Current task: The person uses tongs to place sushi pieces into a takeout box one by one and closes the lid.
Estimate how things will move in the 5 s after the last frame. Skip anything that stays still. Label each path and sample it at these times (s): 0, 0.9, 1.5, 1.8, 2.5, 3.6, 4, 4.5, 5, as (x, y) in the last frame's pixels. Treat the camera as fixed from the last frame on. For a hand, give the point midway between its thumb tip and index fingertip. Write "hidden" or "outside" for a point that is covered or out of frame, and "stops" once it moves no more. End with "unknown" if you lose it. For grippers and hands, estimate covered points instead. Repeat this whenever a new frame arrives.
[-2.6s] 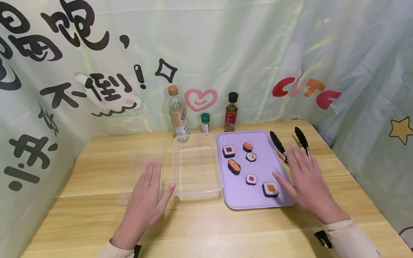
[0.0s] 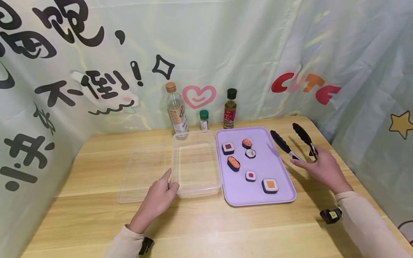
black-tipped metal tongs: (301, 150) (304, 179) (300, 192) (299, 194) (299, 196) (298, 182) (290, 164) (266, 145) (235, 137)
square sushi roll with orange center: (270, 186) (270, 186) (270, 186) (270, 186) (270, 185) (269, 172) (261, 157) (239, 141) (211, 137)
right hand: (308, 152) (313, 184) (307, 198) (306, 202) (309, 203) (308, 188) (300, 169) (275, 149) (244, 140)

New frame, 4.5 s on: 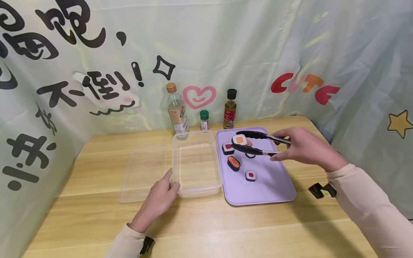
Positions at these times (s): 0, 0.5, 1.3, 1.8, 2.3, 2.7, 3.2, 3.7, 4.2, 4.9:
black-tipped metal tongs: (266, 145) (235, 137) (208, 143) (203, 146) (203, 147) (206, 145) (221, 139) (238, 139) (246, 143) (248, 145)
square sushi roll with orange center: (239, 141) (211, 137) (188, 147) (186, 151) (187, 153) (190, 156) stops
right hand: (275, 149) (244, 140) (215, 144) (213, 150) (213, 151) (214, 149) (228, 142) (247, 141) (255, 147) (255, 151)

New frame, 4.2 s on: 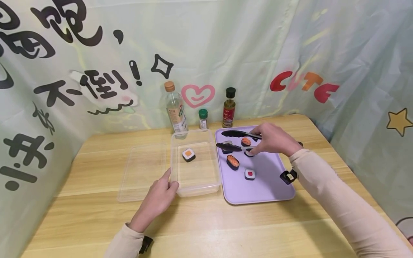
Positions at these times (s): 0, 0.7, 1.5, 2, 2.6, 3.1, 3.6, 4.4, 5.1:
black-tipped metal tongs: (245, 142) (247, 144) (246, 146) (246, 147) (247, 143) (251, 135) (247, 129) (220, 137) (202, 152)
square sushi roll with dark red center: (226, 147) (226, 147) (226, 146) (226, 146) (227, 143) (230, 134) (224, 128) (198, 140) (184, 158)
right hand: (254, 146) (254, 150) (254, 151) (253, 151) (254, 147) (258, 139) (255, 132) (229, 140) (210, 155)

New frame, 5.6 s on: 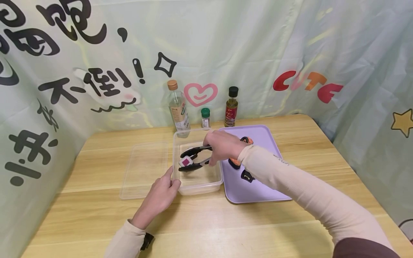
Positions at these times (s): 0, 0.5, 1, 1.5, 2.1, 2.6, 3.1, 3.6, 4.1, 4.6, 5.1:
black-tipped metal tongs: (203, 156) (202, 158) (203, 158) (213, 148) (235, 144) (253, 151) (257, 159) (258, 163) (258, 162) (259, 162) (259, 157)
oval sushi with orange roe: (234, 163) (234, 163) (234, 163) (234, 163) (234, 163) (234, 163) (234, 163) (235, 161) (236, 160) (236, 160) (236, 155)
right hand: (211, 159) (211, 163) (213, 163) (220, 151) (245, 146) (261, 153) (265, 163) (266, 167) (266, 168) (266, 167) (267, 162)

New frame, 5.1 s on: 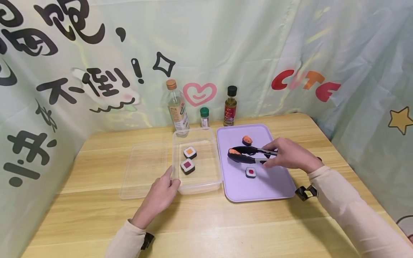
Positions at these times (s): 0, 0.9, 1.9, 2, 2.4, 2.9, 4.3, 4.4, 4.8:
black-tipped metal tongs: (258, 156) (251, 138) (222, 134) (220, 135) (214, 136) stops
oval sushi with orange roe: (235, 153) (227, 136) (201, 137) (199, 137) (196, 141) (197, 143) (198, 145) stops
right hand: (266, 161) (259, 142) (229, 136) (227, 137) (222, 142) (219, 139) stops

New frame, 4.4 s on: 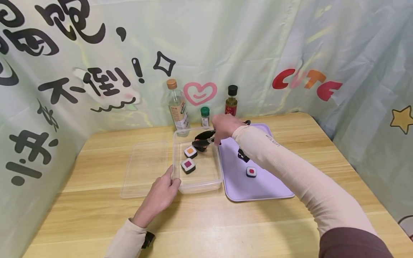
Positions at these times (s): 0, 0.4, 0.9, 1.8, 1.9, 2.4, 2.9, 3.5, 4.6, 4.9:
black-tipped metal tongs: (213, 136) (213, 134) (222, 131) (270, 146) (273, 147) (275, 152) (276, 154) (276, 154) (262, 143) (251, 141)
small round sushi roll with pale center: (251, 150) (251, 150) (251, 150) (251, 150) (251, 150) (251, 150) (251, 149) (252, 148) (236, 139) (225, 139)
right hand: (218, 138) (219, 136) (231, 138) (277, 152) (280, 155) (282, 159) (284, 160) (284, 160) (271, 147) (260, 145)

